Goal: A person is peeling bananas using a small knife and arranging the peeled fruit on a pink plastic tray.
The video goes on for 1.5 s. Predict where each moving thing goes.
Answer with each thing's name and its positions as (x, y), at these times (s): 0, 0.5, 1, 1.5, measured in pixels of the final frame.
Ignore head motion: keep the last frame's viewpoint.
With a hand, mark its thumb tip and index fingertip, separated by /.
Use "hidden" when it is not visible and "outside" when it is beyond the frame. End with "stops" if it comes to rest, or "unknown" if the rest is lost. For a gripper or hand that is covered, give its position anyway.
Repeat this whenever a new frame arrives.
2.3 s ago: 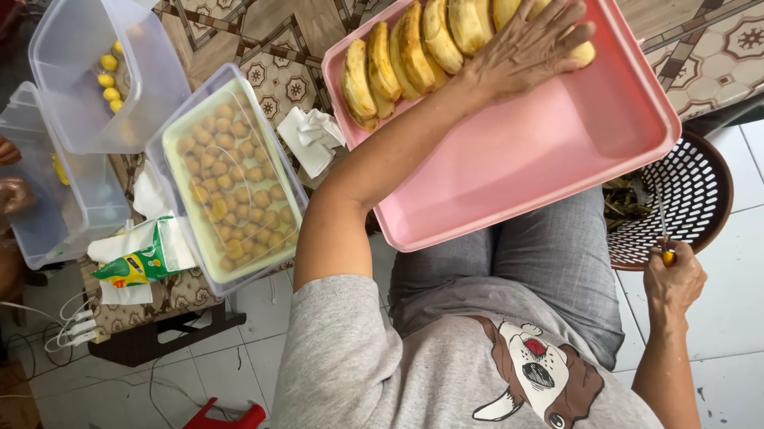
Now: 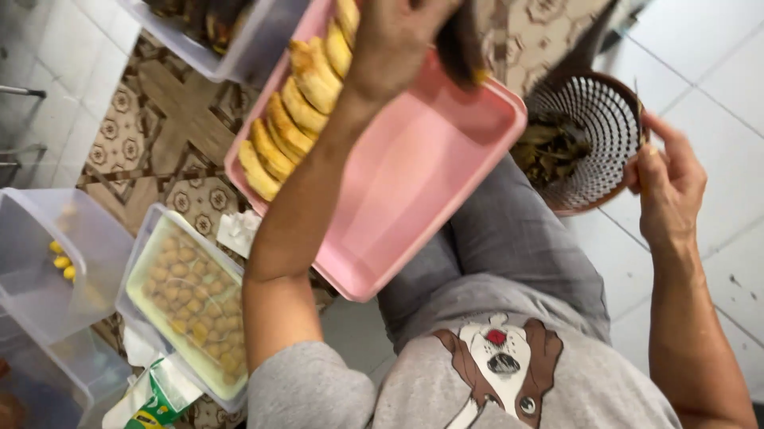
small knife with yellow handle: (641, 133) (622, 187) (589, 183) hidden
dark-skinned banana: hidden (603, 113) (584, 133) (566, 194)
right hand: (645, 147)/(643, 118) (638, 201)/(647, 160) (607, 202)/(609, 175) (714, 134)/(701, 130)

